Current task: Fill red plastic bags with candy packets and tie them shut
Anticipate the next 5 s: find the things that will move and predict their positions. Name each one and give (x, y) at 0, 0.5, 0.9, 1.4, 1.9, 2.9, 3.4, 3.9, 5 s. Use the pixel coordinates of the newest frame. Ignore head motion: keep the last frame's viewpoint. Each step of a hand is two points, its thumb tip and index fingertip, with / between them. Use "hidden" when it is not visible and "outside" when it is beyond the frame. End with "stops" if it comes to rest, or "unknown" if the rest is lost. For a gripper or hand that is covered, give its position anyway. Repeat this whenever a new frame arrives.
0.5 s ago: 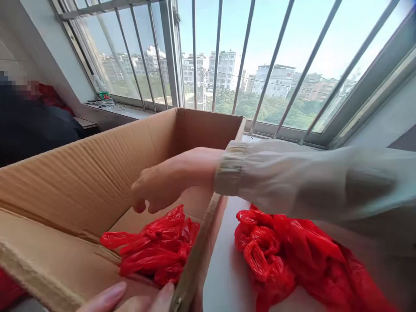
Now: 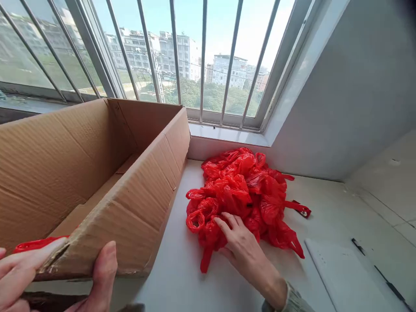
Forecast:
red plastic bag: (214, 234) (262, 293) (270, 280) (262, 287) (280, 298) (296, 308) outside (293, 304) (294, 309)
right hand: (229, 246)/(214, 225) (285, 294)/(273, 285) (311, 308)/(308, 285) (291, 290)/(284, 291) outside/(310, 290) outside outside outside outside

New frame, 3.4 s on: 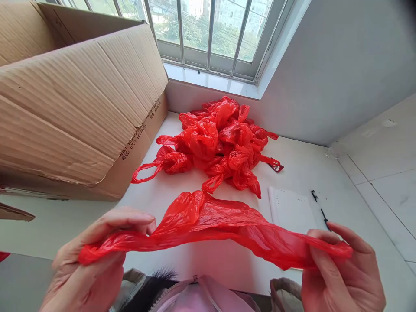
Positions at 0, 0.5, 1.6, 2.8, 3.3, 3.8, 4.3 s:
red plastic bag: (214, 225) (221, 221) (230, 228) (236, 235) (241, 232) (236, 231) (230, 222)
left hand: (124, 234)/(143, 222) (202, 249)/(206, 238) (192, 221)/(205, 215) (192, 228)/(217, 193) (195, 227)/(219, 191) (198, 227)/(219, 193) (193, 225)/(215, 194)
right hand: (315, 245)/(330, 230) (253, 251)/(236, 246) (239, 254)/(225, 246) (260, 244)/(245, 244) (259, 230)/(253, 228) unknown

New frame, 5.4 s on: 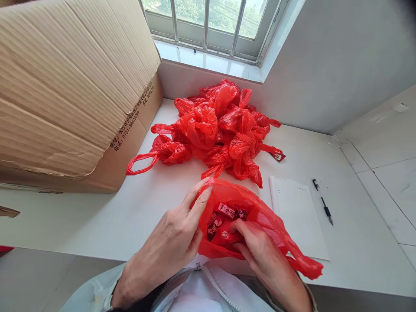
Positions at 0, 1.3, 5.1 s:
right hand: (243, 240)/(231, 241) (237, 229)/(222, 226) unknown

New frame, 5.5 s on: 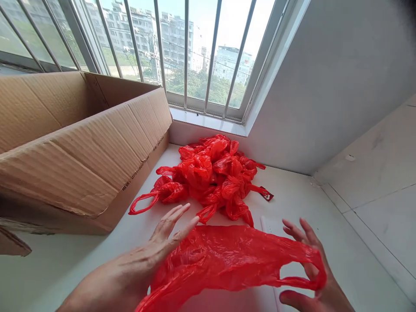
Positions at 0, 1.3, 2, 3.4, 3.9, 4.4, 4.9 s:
red plastic bag: (221, 260) (219, 286) (229, 275) (212, 257) (215, 259) (212, 260) (207, 260)
left hand: (178, 293)/(200, 234) (224, 272)/(232, 285) (231, 307)/(219, 295) (164, 267)/(164, 285) (191, 286)/(190, 303) (200, 264)/(191, 282) (218, 305)/(209, 311)
right hand: (285, 273)/(296, 223) (238, 266)/(229, 247) unknown

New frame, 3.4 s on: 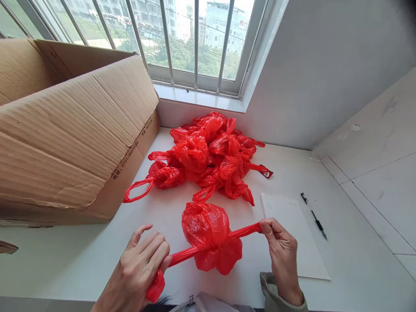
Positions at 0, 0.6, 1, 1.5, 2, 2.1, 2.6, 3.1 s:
red plastic bag: (211, 237) (214, 237) (212, 239) (207, 239) (207, 245) (205, 244) (199, 247) (202, 247)
left hand: (162, 251)/(164, 266) (191, 265)/(191, 278) (199, 244)/(192, 259) (218, 279)/(210, 284) (207, 243)/(203, 258) (211, 244)/(206, 251) (210, 249)/(210, 255) (202, 259)/(186, 269)
right hand: (261, 223)/(260, 234) (242, 220)/(237, 214) (229, 220)/(227, 227) (223, 216)/(224, 226) (224, 224)/(224, 229) (222, 234)/(222, 236) (216, 249)/(199, 229) (221, 270)/(228, 289)

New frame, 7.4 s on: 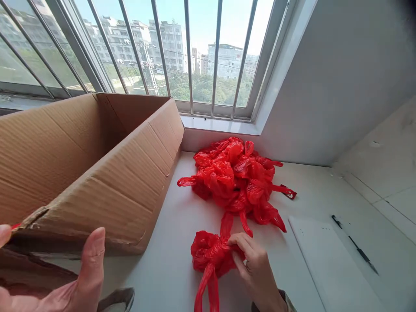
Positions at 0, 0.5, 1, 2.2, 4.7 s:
red plastic bag: (212, 253) (251, 270) (260, 265) (264, 250) (245, 285)
right hand: (237, 251)/(227, 251) (273, 267)/(267, 271) (293, 273)/(287, 238) (348, 292)/(374, 275) (316, 308)/(284, 273)

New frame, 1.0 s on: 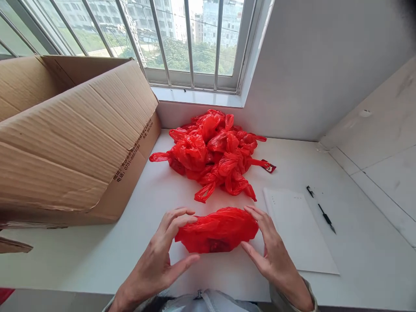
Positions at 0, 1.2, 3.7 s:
red plastic bag: (216, 231) (206, 218) (198, 248)
left hand: (195, 244)/(196, 219) (194, 251)/(185, 236) (131, 241)/(147, 225)
right hand: (246, 237)/(245, 208) (273, 251)/(288, 236) (259, 263)/(237, 237)

